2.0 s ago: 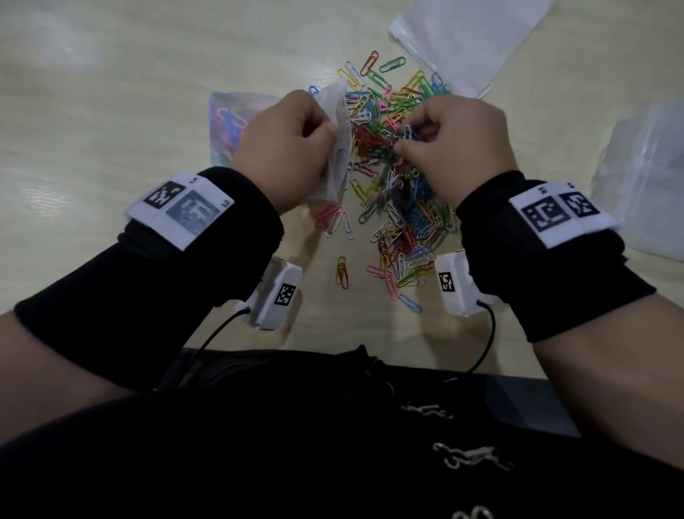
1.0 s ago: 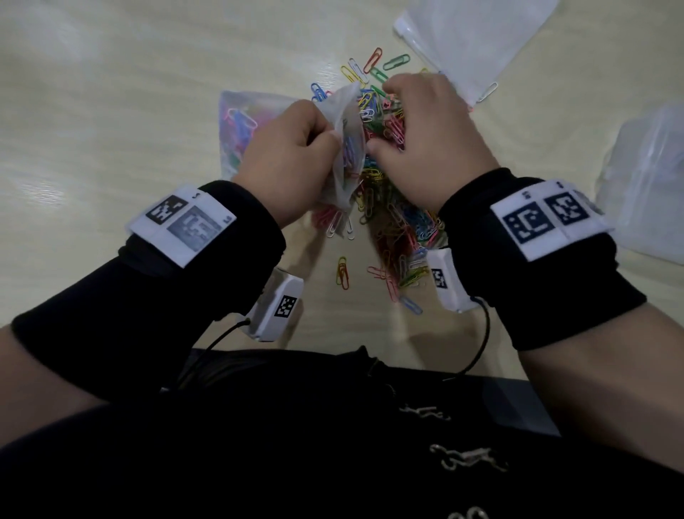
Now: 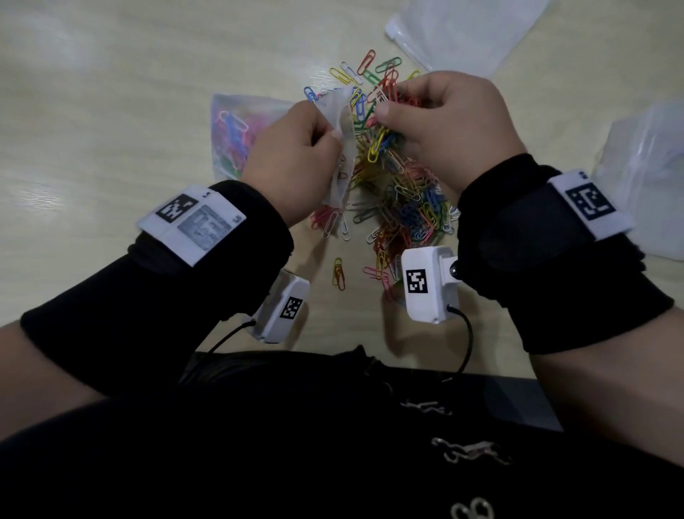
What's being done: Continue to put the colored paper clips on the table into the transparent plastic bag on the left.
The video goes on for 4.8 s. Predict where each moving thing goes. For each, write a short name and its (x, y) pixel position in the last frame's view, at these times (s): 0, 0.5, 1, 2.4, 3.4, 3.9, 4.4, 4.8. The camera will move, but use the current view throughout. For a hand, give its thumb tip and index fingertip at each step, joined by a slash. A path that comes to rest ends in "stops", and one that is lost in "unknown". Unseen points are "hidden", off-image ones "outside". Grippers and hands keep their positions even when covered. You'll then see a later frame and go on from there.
transparent plastic bag of paper clips: (282, 143) (281, 141) (285, 147) (287, 145) (280, 147) (281, 148) (269, 146) (255, 139)
pile of colored paper clips: (393, 166) (379, 189) (396, 184) (363, 178) (380, 177) (387, 169) (353, 195) (343, 203)
left hand: (335, 125)/(330, 141) (328, 121)/(326, 137) (329, 133)/(330, 146) (330, 130)/(332, 144) (310, 132)/(309, 148) (332, 130)/(324, 148) (312, 121)/(316, 135) (286, 106)/(293, 119)
right hand: (368, 109)/(378, 109) (365, 142)/(333, 128) (373, 277)/(447, 171) (370, 142)/(350, 129) (393, 166)/(374, 140) (371, 135)/(371, 127) (344, 145)/(322, 146) (297, 142)/(297, 138)

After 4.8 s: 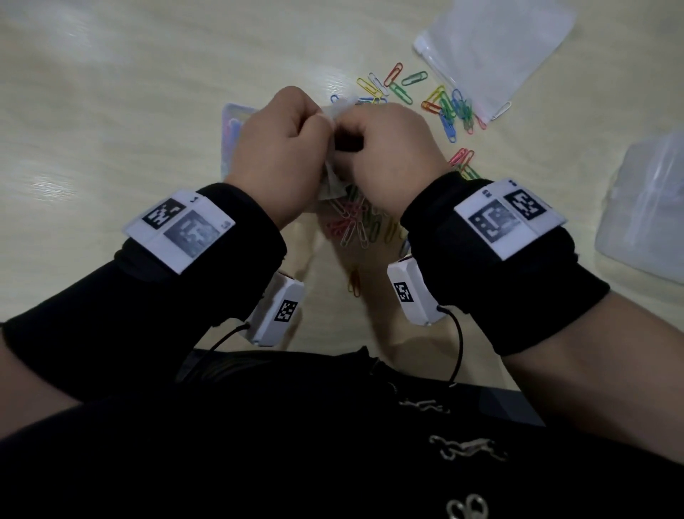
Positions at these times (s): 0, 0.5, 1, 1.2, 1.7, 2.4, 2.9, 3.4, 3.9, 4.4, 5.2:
transparent plastic bag of paper clips: (286, 146) (255, 131) (259, 133) (278, 136) (330, 147) (322, 147) (318, 147) (323, 156) (308, 144) (270, 132) (313, 142)
pile of colored paper clips: (366, 212) (373, 183) (380, 196) (386, 196) (396, 202) (400, 199) (400, 197) (394, 210) (385, 213) (386, 221) (412, 192)
left hand: (319, 115)/(325, 129) (265, 98)/(274, 111) (280, 109)/(289, 117) (305, 112)/(314, 120) (366, 131)/(372, 145) (339, 120)/(342, 141) (335, 123)/(337, 142) (370, 147)/(367, 163) (321, 124)/(324, 148) (262, 104)/(270, 130) (357, 122)/(355, 139)
right hand: (326, 151)/(325, 146) (347, 94)/(341, 61) (386, 161)/(369, 149) (392, 151)/(386, 143) (384, 149)/(378, 152) (466, 184)/(489, 173) (427, 171)/(417, 162) (370, 153)/(374, 169) (375, 142)/(377, 122) (326, 167)/(323, 114) (393, 115)/(396, 106)

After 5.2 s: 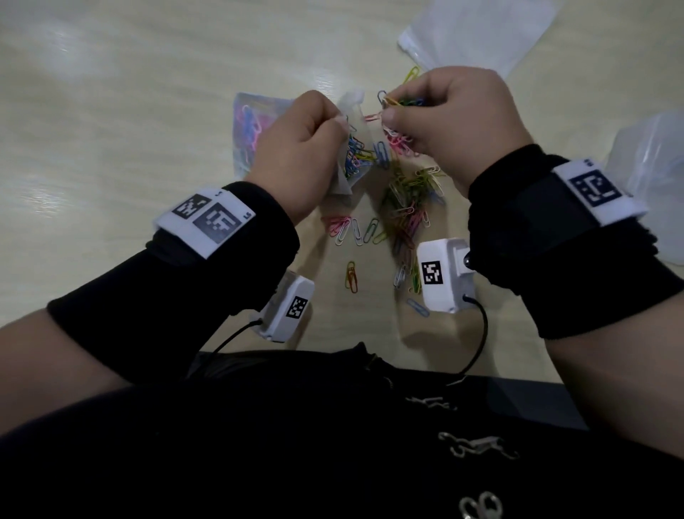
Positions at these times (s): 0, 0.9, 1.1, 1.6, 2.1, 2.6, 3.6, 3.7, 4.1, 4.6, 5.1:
transparent plastic bag of paper clips: (301, 141) (321, 140) (321, 138) (323, 138) (323, 141) (321, 146) (313, 146) (312, 146) (284, 140) (280, 144) (284, 153)
empty frosted zip bag: (478, 37) (492, 8) (505, 1) stops
pile of colored paper clips: (404, 187) (402, 201) (400, 201) (399, 197) (397, 189) (391, 208) (407, 219) (407, 219) (396, 220) (410, 214) (413, 215)
left hand: (344, 119)/(343, 136) (350, 116)/(351, 134) (346, 115)/(349, 133) (343, 118)/(350, 134) (354, 124)/(360, 142) (340, 128)/(342, 150) unknown
right hand: (379, 111)/(381, 102) (445, 117)/(438, 82) (427, 130)/(418, 117) (393, 124)/(400, 114) (422, 146)/(448, 113) (393, 186)/(391, 156) unknown

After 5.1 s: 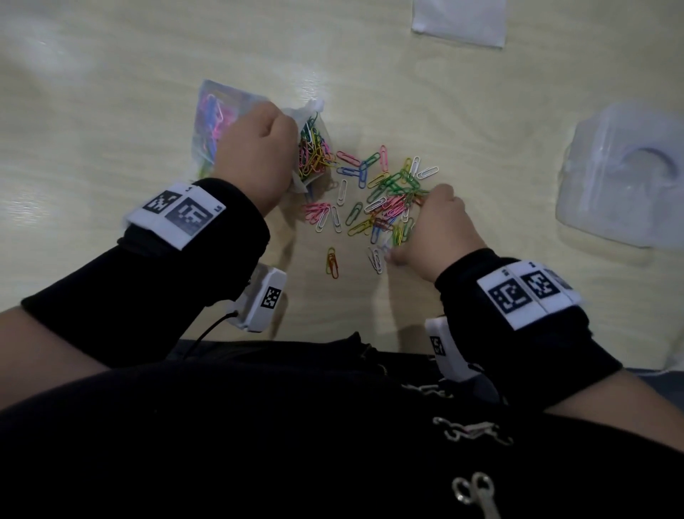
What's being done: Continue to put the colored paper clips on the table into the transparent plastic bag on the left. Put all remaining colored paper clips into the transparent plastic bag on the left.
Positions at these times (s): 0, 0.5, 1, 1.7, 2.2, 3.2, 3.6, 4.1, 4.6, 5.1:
transparent plastic bag of paper clips: (262, 139) (272, 142) (285, 132) (301, 126) (325, 110) (261, 124) (278, 131) (274, 130) (279, 130) (272, 141)
pile of colored paper clips: (389, 201) (373, 179) (371, 164) (364, 180) (364, 180) (364, 180) (378, 161) (381, 156) (381, 172) (364, 171)
left hand: (279, 121)/(282, 143) (302, 130)/(309, 147) (324, 101)/(323, 127) (314, 95)/(318, 115) (306, 51)/(309, 78) (227, 70)/(236, 101) (249, 86)/(253, 110) (244, 87)/(251, 112) (250, 92)/(257, 115) (295, 117)/(300, 147)
right hand: (383, 249)/(428, 203) (368, 187)/(386, 154) (375, 146)/(378, 133) (364, 94)/(360, 85) (365, 77)/(382, 109) (306, 169)/(303, 152) (350, 209)/(340, 206) (362, 215)/(350, 208) (376, 240)/(401, 205) (370, 177)/(372, 143)

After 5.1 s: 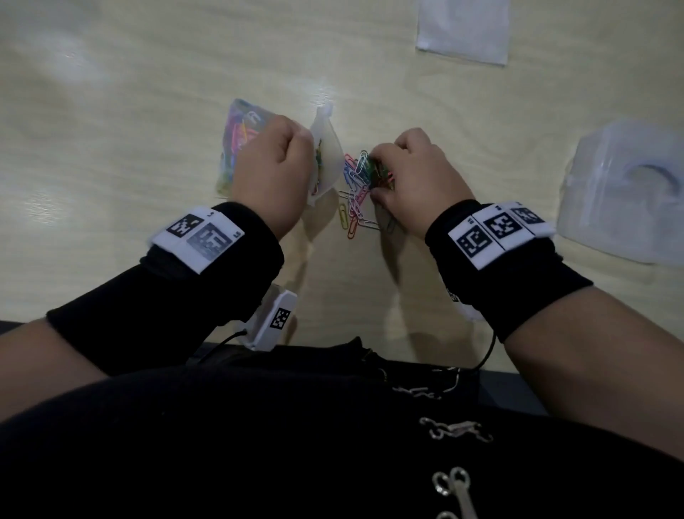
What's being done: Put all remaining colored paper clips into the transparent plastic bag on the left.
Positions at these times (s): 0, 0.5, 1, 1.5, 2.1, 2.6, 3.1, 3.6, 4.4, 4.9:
transparent plastic bag of paper clips: (278, 152) (316, 148) (314, 145) (279, 136) (273, 140) (272, 139) (269, 134) (259, 134) (251, 139) (245, 144)
pile of colored paper clips: (366, 182) (388, 184) (376, 194) (362, 172) (370, 190) (362, 203) (366, 192) (344, 189) (362, 207) (367, 172)
left hand: (301, 129)/(303, 158) (353, 127)/(353, 150) (330, 121)/(328, 145) (264, 107)/(269, 128) (295, 122)/(294, 147) (302, 117)/(302, 142) (263, 106)/(275, 128) (254, 106)/(262, 128) (270, 114)/(279, 138) (251, 123)/(254, 147)
right hand: (372, 188)/(376, 155) (395, 138)/(397, 133) (376, 133)/(356, 113) (342, 162)/(381, 142) (390, 145)/(384, 144) (327, 138)/(338, 152) (391, 146)/(410, 131) (360, 174)/(347, 167) (331, 106)/(309, 107) (340, 202)/(327, 188)

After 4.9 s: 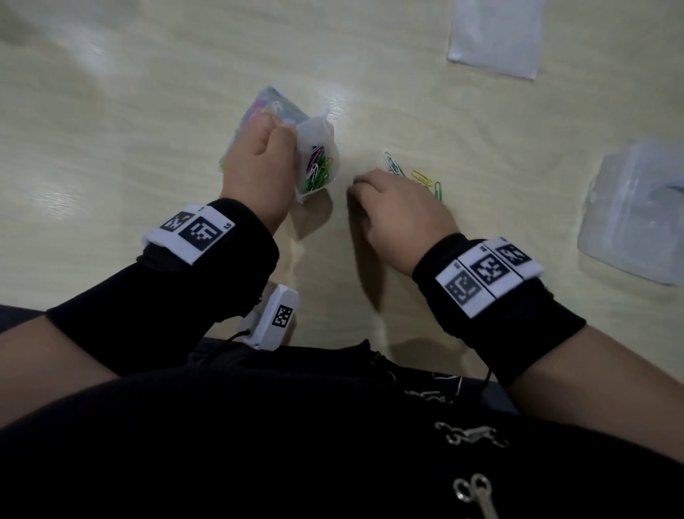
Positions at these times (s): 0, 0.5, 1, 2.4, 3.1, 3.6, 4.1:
transparent plastic bag of paper clips: (281, 147) (293, 150) (301, 152) (295, 148) (295, 150) (289, 147) (286, 147)
pile of colored paper clips: (398, 180) (391, 203) (389, 195) (371, 192) (376, 205) (359, 185) (373, 188)
left hand: (288, 127)/(290, 150) (305, 133)/(300, 158) (326, 132)/(329, 155) (296, 127)/(299, 152) (309, 122)/(309, 149) (286, 116)/(295, 144) (297, 119)/(296, 148)
right hand: (365, 208)/(352, 193) (370, 242)/(407, 172) (412, 174)/(406, 173) (398, 178)/(389, 173) (352, 125)/(332, 123) (371, 170)/(364, 161) (361, 136)/(362, 143)

